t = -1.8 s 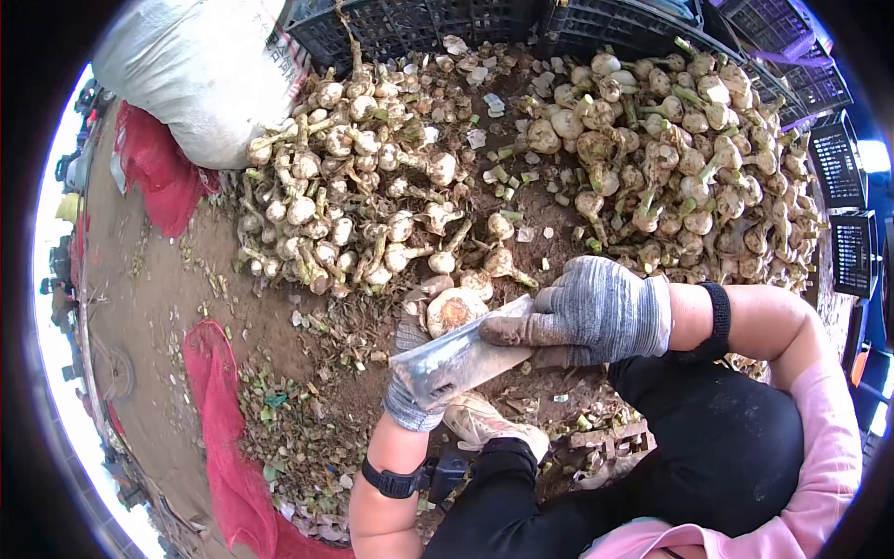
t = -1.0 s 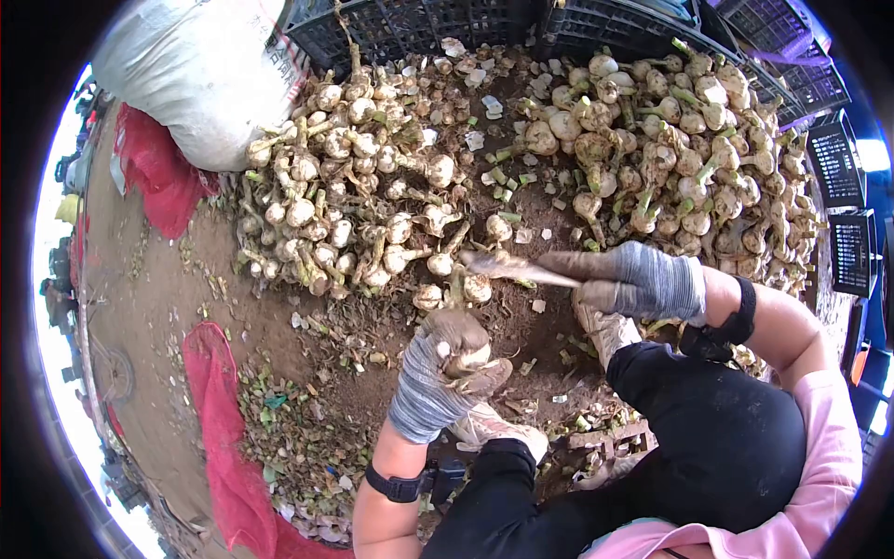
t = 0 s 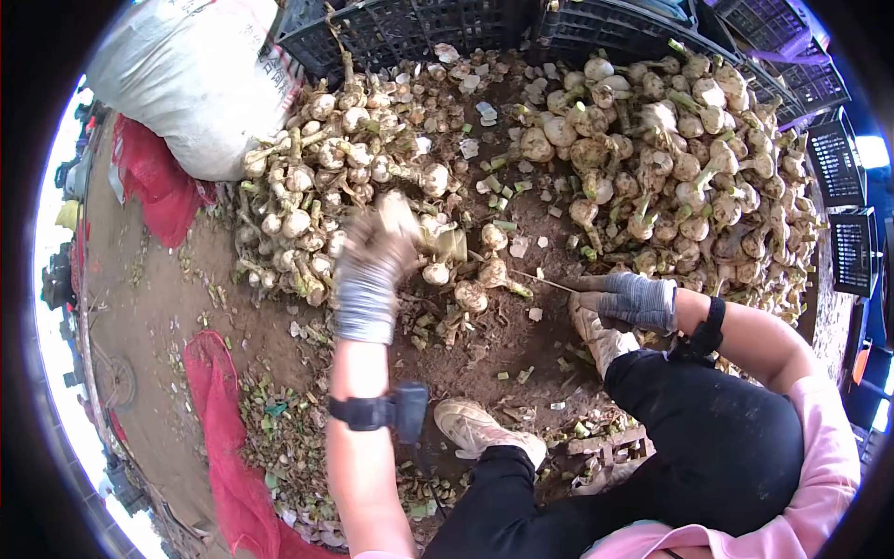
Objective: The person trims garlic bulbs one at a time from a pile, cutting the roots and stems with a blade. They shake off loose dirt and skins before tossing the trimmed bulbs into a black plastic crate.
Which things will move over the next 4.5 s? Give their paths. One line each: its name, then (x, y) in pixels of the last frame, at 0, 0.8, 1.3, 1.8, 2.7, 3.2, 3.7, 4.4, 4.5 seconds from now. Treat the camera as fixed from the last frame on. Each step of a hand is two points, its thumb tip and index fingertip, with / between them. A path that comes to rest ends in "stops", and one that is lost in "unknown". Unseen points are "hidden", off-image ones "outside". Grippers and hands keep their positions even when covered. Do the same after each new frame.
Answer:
steel cleaver: (542, 281) (515, 280) (446, 374) (530, 224) (537, 278) (473, 362) (474, 388) (490, 302) (471, 335)
garlic bulb: (436, 273) (426, 298) (447, 323) (468, 357) hidden hidden hidden hidden hidden
garlic bulb: (471, 296) (471, 296) (471, 296) (471, 296) (476, 294) (467, 315) (476, 334) hidden hidden
left hand: (419, 235)/(389, 220) (446, 312)/(428, 284) (512, 365)/(508, 315) (508, 377)/(474, 326) (478, 311)/(468, 276) (505, 367)/(502, 324) (529, 371)/(527, 334) (509, 390)/(491, 367) (506, 381)/(492, 380)
right hand: (582, 301)/(572, 284) (573, 312)/(546, 272) (530, 381)/(477, 341) (585, 263)/(563, 217) (580, 304)/(566, 283) (550, 372)/(501, 335) (551, 389)/(501, 355) (565, 325)/(524, 288) (551, 351)/(508, 314)

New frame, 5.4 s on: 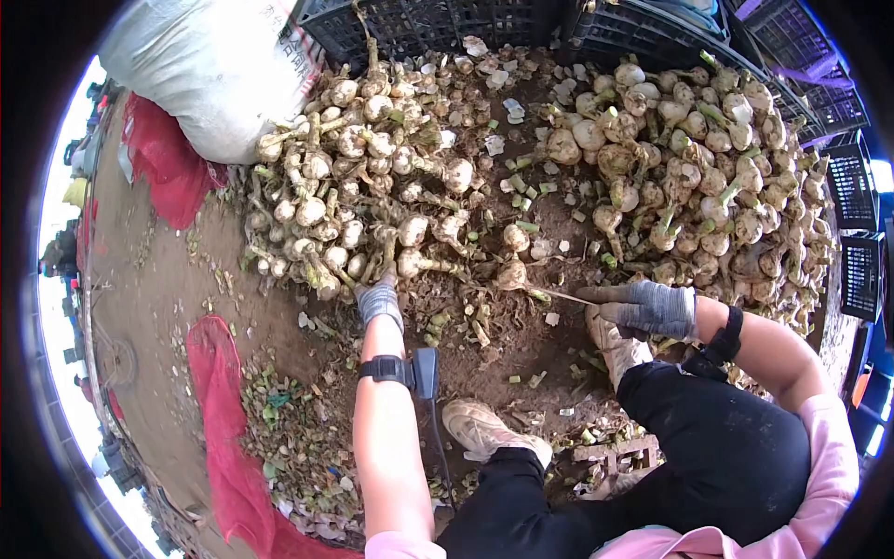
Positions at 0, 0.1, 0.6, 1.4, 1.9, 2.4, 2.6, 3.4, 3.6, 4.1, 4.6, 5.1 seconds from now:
steel cleaver: (556, 293) (555, 295) (548, 294) (580, 261) (564, 265) (485, 350) (469, 375) (534, 276) (503, 330) (514, 313) (523, 300) (467, 373)
garlic bulb: (448, 228) (448, 228) (448, 228) (448, 228) (452, 262) (462, 310) (475, 319) (442, 298) (430, 305) (558, 296) hidden hidden
garlic bulb: hidden hidden (386, 309) (386, 309) (386, 309) (386, 309) (386, 309) (386, 309) (386, 309) (386, 309) (403, 300) (472, 326)
left hand: (392, 266)/(358, 283) (388, 264)/(360, 279) (354, 320)/(341, 316) (425, 186)/(411, 172) (460, 275)/(433, 245) (487, 341)/(475, 300) (535, 366)/(530, 315) (425, 292)/(427, 279) (457, 311)/(429, 275) (534, 341)/(519, 286) (393, 292)/(392, 289) (531, 369)/(510, 309)
right hand: (604, 317)/(586, 295) (601, 318)/(582, 295) (597, 318)/(584, 297) (603, 285)/(595, 273) (595, 292)/(584, 271) (565, 363)/(517, 325) (557, 382)/(507, 344) (595, 317)/(568, 264) (573, 359)/(535, 306) (593, 325)/(579, 294) (574, 330)/(550, 291) (547, 383)/(502, 344)

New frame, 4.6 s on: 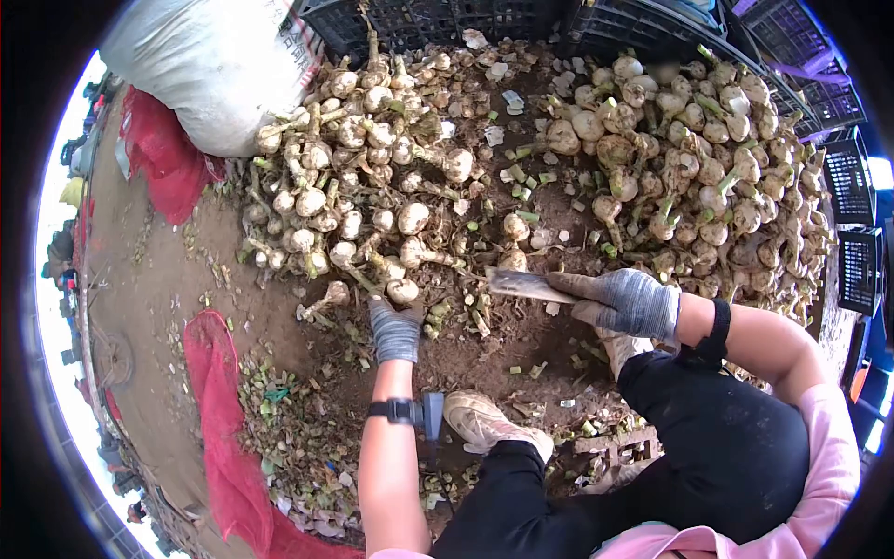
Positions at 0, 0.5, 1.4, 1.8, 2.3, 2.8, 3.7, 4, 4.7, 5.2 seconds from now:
steel cleaver: (525, 285) (472, 357) (531, 296) (551, 285) (527, 273) (474, 372) (580, 258) (542, 289) (495, 335) (484, 371)
garlic bulb: (402, 291) (476, 309) (483, 370) (788, 201) hidden hidden hidden hidden hidden hidden
garlic bulb: (413, 253) (413, 253) (413, 253) (413, 253) (446, 261) (481, 316) (403, 333) (760, 163) hidden hidden
garlic bulb: (391, 270) (391, 270) (391, 270) (391, 270) (391, 270) (391, 270) (391, 270) (391, 270) (463, 301) (484, 320)
left hand: (392, 283)/(392, 280) (535, 354)/(514, 293) (519, 370)/(511, 373) (516, 241)/(476, 193) (471, 265)/(440, 240) (540, 370)/(532, 321) (414, 321)/(413, 309) (490, 239)/(482, 216) (422, 298)/(448, 280) (543, 361)/(530, 315)
right hand: (578, 315)/(552, 277) (553, 366)/(507, 327) (602, 312)/(577, 296) (593, 307)/(573, 287) (591, 309)/(561, 265) (562, 381)/(506, 338) (619, 282)/(602, 260) (588, 313)/(570, 292) (575, 350)/(527, 307) (569, 365)/(511, 337)

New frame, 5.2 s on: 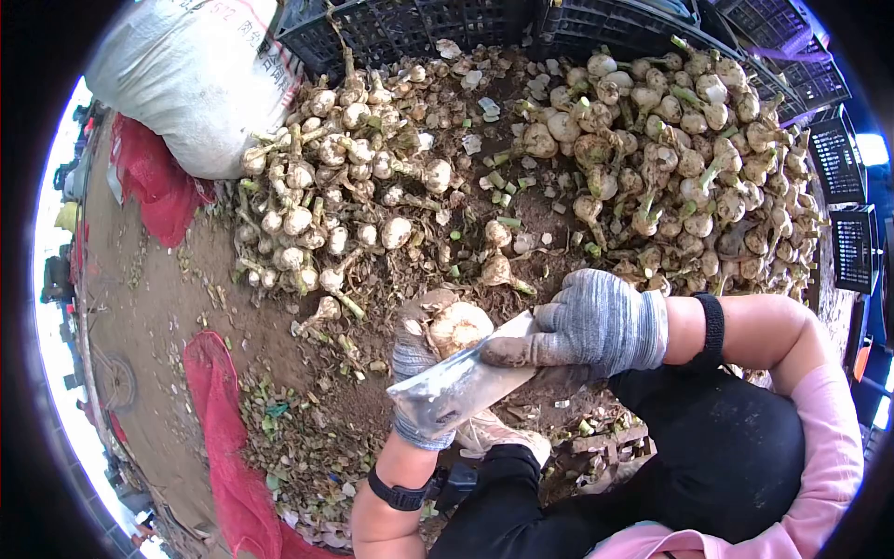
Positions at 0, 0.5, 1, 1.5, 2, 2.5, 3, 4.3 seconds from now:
steel cleaver: (461, 377) (495, 298) (556, 267) (542, 256) (456, 371) (543, 237) (559, 267) (464, 363)
garlic bulb: (460, 328) (480, 379) (651, 220) hidden hidden hidden hidden hidden
garlic bulb: (496, 270) (496, 270) (482, 273) (472, 275) (463, 319) (484, 344) (413, 333) hidden
garlic bulb: (497, 233) (497, 233) (497, 233) (497, 233) (497, 233) (497, 233) (497, 233) (462, 325)
left hand: (522, 365)/(506, 320) (513, 394)/(502, 374) (533, 304)/(484, 214) (480, 277)/(472, 254) (531, 360)/(509, 292) (520, 376)/(488, 323) (384, 296)/(395, 305) (522, 369)/(504, 335)
right hand: (547, 367)/(485, 344) (571, 323)/(529, 288) (590, 288)/(578, 281) (583, 286)/(562, 256) (539, 376)/(491, 333) (588, 270)/(568, 228) (601, 290)/(586, 265) (546, 348)/(490, 323)

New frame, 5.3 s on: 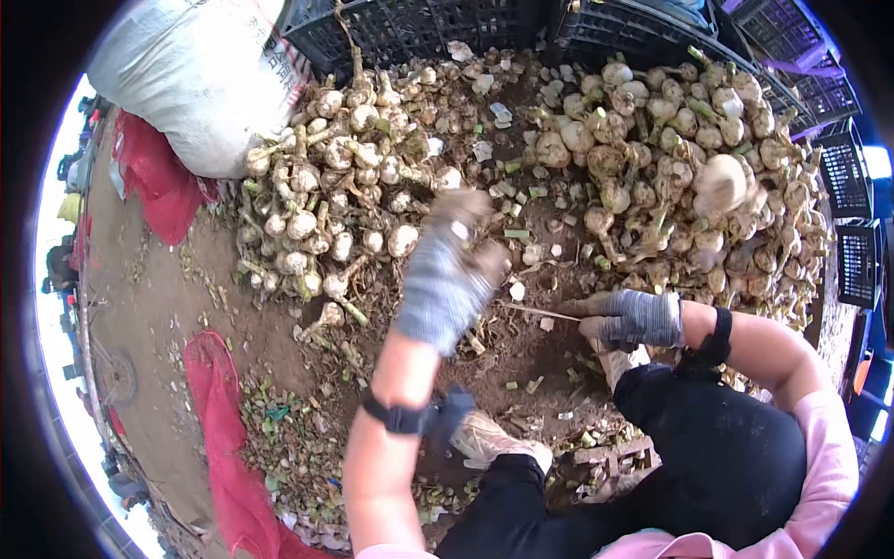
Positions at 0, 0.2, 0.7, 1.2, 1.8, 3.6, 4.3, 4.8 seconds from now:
steel cleaver: (538, 312) (543, 302) (502, 322) (450, 406) (560, 233) (455, 401) (519, 314) (540, 311)
garlic bulb: (402, 240) (403, 232) (422, 325) (460, 345) (482, 379) hidden hidden hidden
garlic bulb: (373, 242) (373, 242) (373, 242) (373, 242) (373, 242) (456, 352) (471, 403) hidden
garlic bulb: (331, 314) (331, 314) (331, 314) (331, 314) (331, 314) (331, 314) (331, 314) (356, 321)
left hand: (501, 235)/(467, 179) (414, 248)/(410, 223) (402, 315)/(426, 292) (529, 393)/(519, 341) (533, 407)/(474, 348) (526, 389)/(509, 330) (507, 405)/(487, 399) (360, 292)/(346, 275)
right hand: (584, 331)/(568, 316) (586, 324)/(568, 300) (571, 345)/(534, 294) (535, 410)/(478, 377) (611, 273)/(592, 228) (543, 397)/(488, 364) (583, 329)/(558, 300) (576, 334)/(557, 308)

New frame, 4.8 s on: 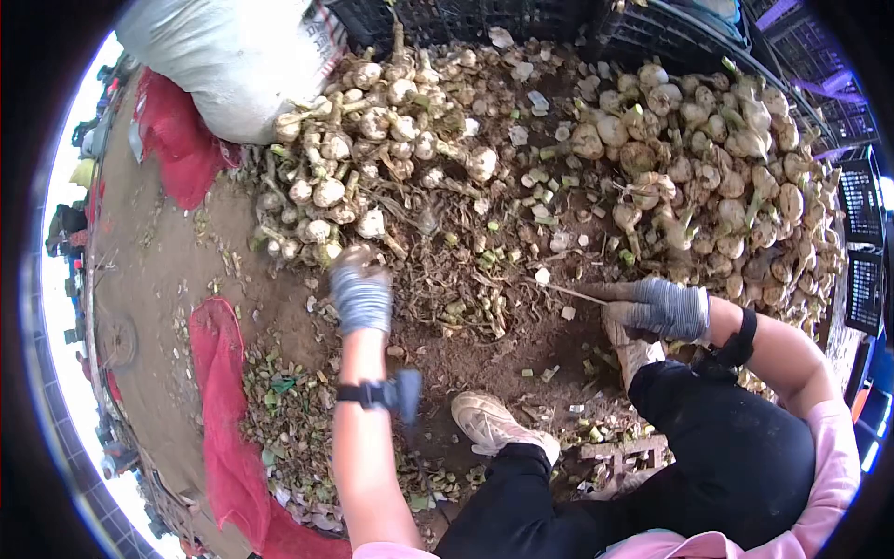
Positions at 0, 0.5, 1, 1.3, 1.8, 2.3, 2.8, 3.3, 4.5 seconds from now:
steel cleaver: (573, 293) (541, 292) (529, 267) (526, 238) (509, 306) (491, 382) (576, 247) (595, 295) (557, 260)
garlic bulb: (396, 295) (416, 299) (482, 326) (545, 313) (525, 319) (505, 325) (539, 357) (430, 336) hidden
left hand: (386, 263)/(373, 244) (406, 283)/(410, 278) (463, 309)/(470, 282) (558, 343)/(527, 293) (541, 339)/(529, 289) (550, 376)/(545, 325) (559, 390)/(537, 342) (434, 319)/(432, 316) (399, 55)/(393, 57)
right hand: (608, 317)/(587, 293) (596, 320)/(568, 283) (594, 311)/(560, 261) (567, 330)/(546, 261) (591, 340)/(555, 280) (583, 394)/(532, 348) (629, 285)/(604, 242) (630, 315)/(616, 300) (595, 274)/(574, 267)

